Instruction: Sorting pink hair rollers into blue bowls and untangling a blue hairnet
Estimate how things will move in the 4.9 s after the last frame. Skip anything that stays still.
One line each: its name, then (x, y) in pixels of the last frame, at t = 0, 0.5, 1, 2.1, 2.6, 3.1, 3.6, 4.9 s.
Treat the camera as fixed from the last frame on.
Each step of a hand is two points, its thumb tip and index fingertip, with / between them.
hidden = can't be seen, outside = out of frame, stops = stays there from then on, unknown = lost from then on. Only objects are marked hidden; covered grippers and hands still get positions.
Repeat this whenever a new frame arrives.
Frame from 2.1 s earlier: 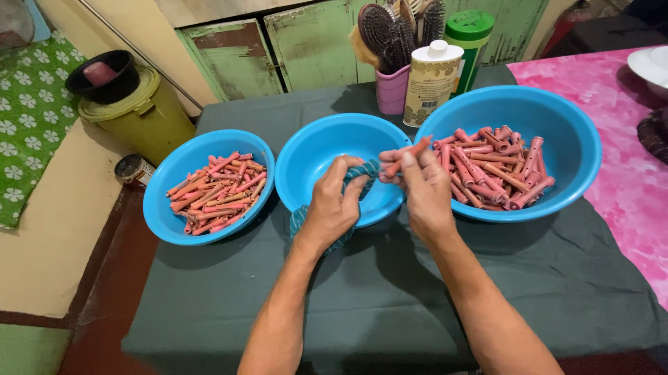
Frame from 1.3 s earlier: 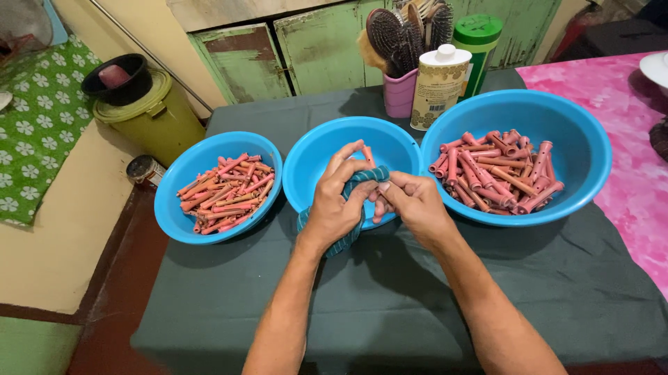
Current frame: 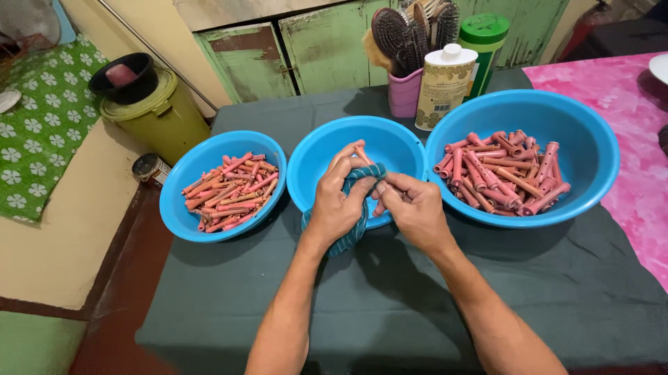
teal striped cloth: (357, 193) (348, 205) (362, 188) (392, 184) (476, 212) (475, 218) (380, 239) (319, 216)
salmon pink hair roller: (365, 159) (366, 182) (373, 163) (415, 176) hidden hidden hidden hidden
light pink hair roller: hidden hidden hidden hidden (376, 182) (376, 182) hidden (356, 149)
left hand: (372, 175)/(371, 167) (339, 161)/(337, 158) (378, 182)/(379, 171) (401, 176)/(402, 164) (494, 176)/(497, 151) (472, 193)/(486, 172) (395, 191)/(394, 179) (315, 146)/(311, 136)
right hand: (381, 186)/(373, 171) (368, 194)/(365, 174) (388, 187)/(379, 175) (423, 190)/(413, 178) (523, 178)/(523, 162) (474, 202)/(481, 213) (401, 214)/(401, 218) (362, 166)/(358, 165)

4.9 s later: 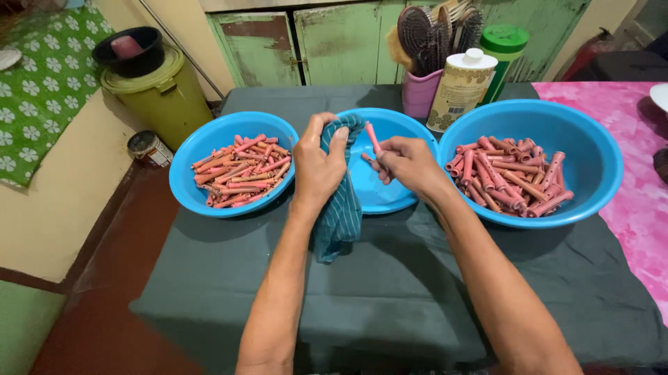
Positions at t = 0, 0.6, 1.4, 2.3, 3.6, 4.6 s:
teal striped cloth: (339, 198) (375, 170) (357, 192) stops
light pink hair roller: (374, 140) (379, 149) (373, 170) (377, 170) stops
left hand: (343, 129)/(339, 118) (393, 168)/(389, 155) (356, 147)/(350, 140) stops
right hand: (380, 155)/(375, 155) (393, 177)/(386, 180) (384, 181)/(370, 167) (378, 180)/(374, 164) (389, 175)/(377, 166) (393, 170)/(383, 156)

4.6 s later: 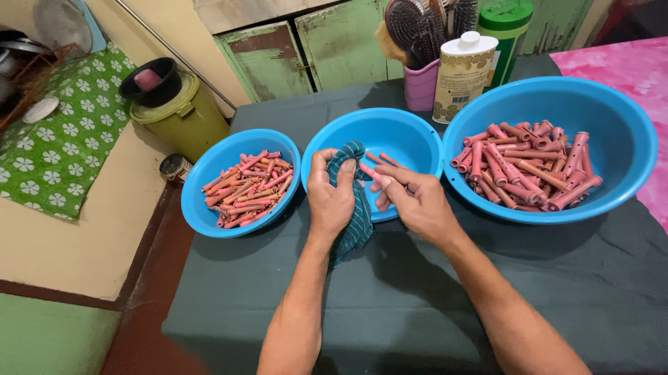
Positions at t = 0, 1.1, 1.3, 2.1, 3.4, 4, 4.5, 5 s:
teal striped cloth: (356, 204) (355, 201) (359, 203) (368, 197) (360, 201) (363, 193) (365, 201) (358, 204)
light pink hair roller: (373, 174) (383, 170) (391, 171) (426, 142) (383, 176) (377, 154) (373, 160) (365, 178)
left hand: (343, 160)/(338, 155) (342, 159)/(339, 154) (356, 163)/(353, 156) (373, 169)/(368, 158) (351, 163)/(348, 150) (373, 169)/(370, 157) (374, 175)/(371, 165) (342, 162)/(335, 158)
right hand: (381, 178)/(372, 164) (389, 177)/(384, 163) (391, 176)/(389, 164) (418, 151)/(408, 146) (386, 185)/(377, 172) (385, 183)/(378, 164) (389, 186)/(383, 174) (360, 184)/(354, 166)

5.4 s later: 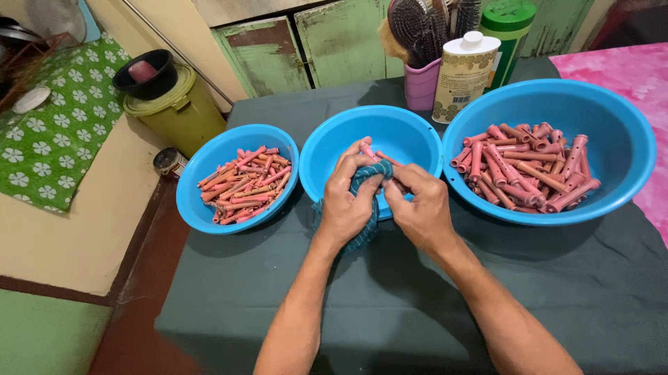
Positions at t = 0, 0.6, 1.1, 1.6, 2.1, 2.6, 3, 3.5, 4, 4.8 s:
teal striped cloth: (367, 198) (363, 202) (388, 194) (493, 214) (498, 215) (376, 212) (353, 222) (350, 224) (343, 212) (362, 206)
light pink hair roller: (369, 153) (371, 175) (404, 165) hidden hidden hidden hidden hidden hidden hidden
thin orange-pink hair roller: (379, 160) (379, 160) (379, 160) (379, 160) (379, 160) hidden hidden hidden (369, 150) (378, 180)
left hand: (378, 173)/(377, 164) (349, 162)/(345, 157) (383, 165)/(382, 158) (508, 159)/(521, 133) (507, 176)/(522, 153) (381, 154)/(380, 133) (354, 157)/(349, 138) (349, 160)/(343, 140) (337, 151)/(335, 136) (368, 164)/(364, 153)
right hand: (385, 181)/(379, 172) (376, 188)/(370, 177) (414, 178)/(405, 166) (520, 162)/(525, 148) (499, 191)/(515, 195) (391, 187)/(400, 184) (380, 165)/(381, 164) (387, 164)/(386, 168) (377, 169)/(373, 157) (378, 190)/(371, 177)

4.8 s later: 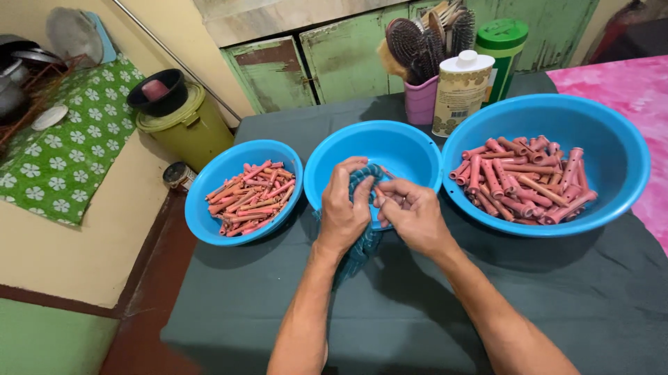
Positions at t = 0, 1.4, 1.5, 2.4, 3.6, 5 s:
thin orange-pink hair roller: (378, 192) (372, 185) (374, 186) (380, 182) (421, 162) (374, 187)
left hand: (368, 176)/(364, 165) (347, 165)/(341, 160) (350, 167)/(347, 162) (365, 173)/(362, 164) (380, 184)/(380, 175) (347, 170)/(346, 163)
right hand: (378, 201)/(372, 189) (376, 193)/(368, 177) (377, 192)/(368, 181) (382, 191)/(374, 177) (413, 164)/(401, 163) (383, 192)/(373, 182)

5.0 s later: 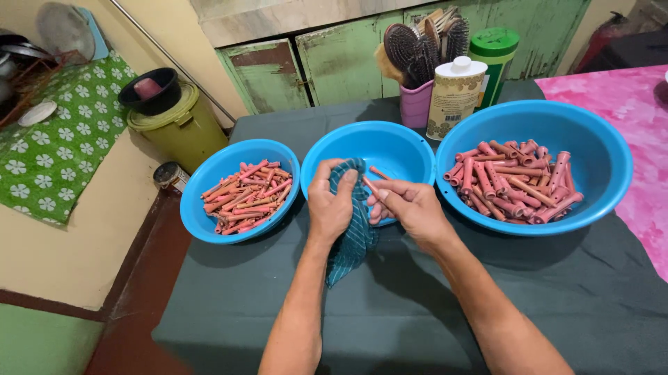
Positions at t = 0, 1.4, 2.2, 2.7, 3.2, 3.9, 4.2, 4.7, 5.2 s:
teal striped cloth: (354, 223) (361, 224) (363, 219) (359, 222) (358, 215) (384, 210) (434, 201) (482, 236) (471, 236)
thin orange-pink hair roller: (372, 187) (366, 165) (373, 169) (373, 187) (379, 169) (401, 179) hidden hidden hidden
left hand: (346, 169)/(345, 163) (372, 179)/(371, 172) (381, 188)/(379, 180) (348, 172)/(344, 168) (343, 174)/(341, 157) (375, 184)/(369, 150) (429, 176)/(419, 144) (500, 184)/(500, 157) (475, 194)/(477, 169)
right hand: (381, 192)/(371, 183) (378, 193)/(372, 181) (388, 191)/(380, 180) (379, 197)/(375, 187) (388, 187)/(380, 179) (407, 189)/(401, 179) (457, 177)/(452, 167) (514, 195)/(515, 190) (502, 203)/(510, 187)

